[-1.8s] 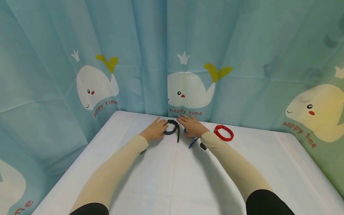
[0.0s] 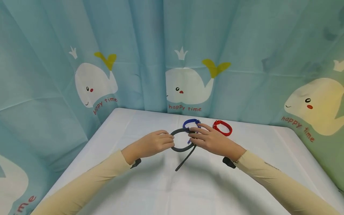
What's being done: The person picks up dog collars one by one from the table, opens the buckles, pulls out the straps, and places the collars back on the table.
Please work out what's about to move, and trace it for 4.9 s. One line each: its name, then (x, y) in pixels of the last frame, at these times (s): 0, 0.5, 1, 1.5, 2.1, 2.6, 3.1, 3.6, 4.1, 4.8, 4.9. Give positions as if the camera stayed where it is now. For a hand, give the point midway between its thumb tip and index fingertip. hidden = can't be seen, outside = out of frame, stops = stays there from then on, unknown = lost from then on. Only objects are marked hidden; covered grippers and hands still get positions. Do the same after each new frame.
black dog collar: (183, 141) (192, 149) (198, 148) (199, 148) (192, 143) (191, 144) (191, 144) (193, 147) (195, 146) (191, 146) (191, 148)
left hand: (171, 145) (184, 158) (189, 144) (196, 149) (190, 144) (188, 145) (188, 144) (190, 147) (191, 145) (186, 143) (189, 146)
right hand: (194, 143) (202, 153) (206, 152) (200, 149) (197, 148) (195, 150) (193, 151) (193, 154) (194, 151) (194, 156) (193, 155)

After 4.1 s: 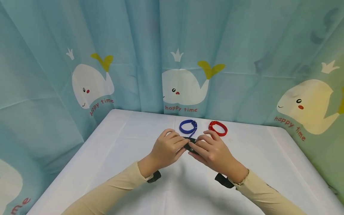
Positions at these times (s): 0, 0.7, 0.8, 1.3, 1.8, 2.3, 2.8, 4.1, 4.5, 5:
left hand: (187, 144) (182, 142) (185, 145) (182, 152) (189, 153) (188, 150) (187, 152) (182, 150) (182, 151) (181, 154)

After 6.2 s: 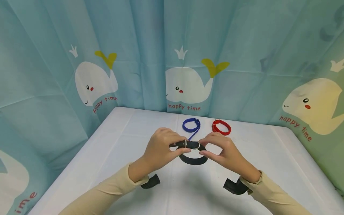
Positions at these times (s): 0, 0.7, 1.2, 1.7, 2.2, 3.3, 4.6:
black dog collar: (193, 151) (197, 151) (197, 152) (197, 153) (198, 151) (199, 153) (200, 148)
left hand: (189, 147) (192, 152) (192, 152) (191, 150) (186, 150) (193, 155) (191, 147)

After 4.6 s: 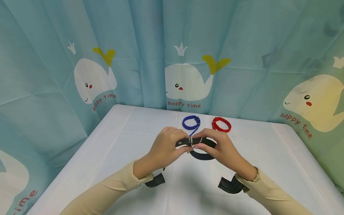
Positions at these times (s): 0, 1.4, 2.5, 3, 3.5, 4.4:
black dog collar: (200, 146) (196, 145) (195, 142) (195, 144) (195, 143) (191, 146)
left hand: (191, 145) (187, 146) (185, 139) (184, 140) (192, 145) (188, 145)

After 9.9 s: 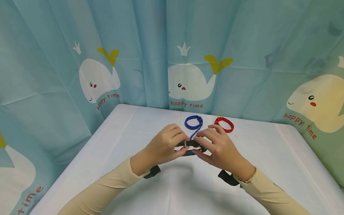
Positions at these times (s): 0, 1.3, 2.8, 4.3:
left hand: (188, 144) (189, 142) (180, 140) (152, 144)
right hand: (194, 145) (195, 143) (208, 139) (230, 155)

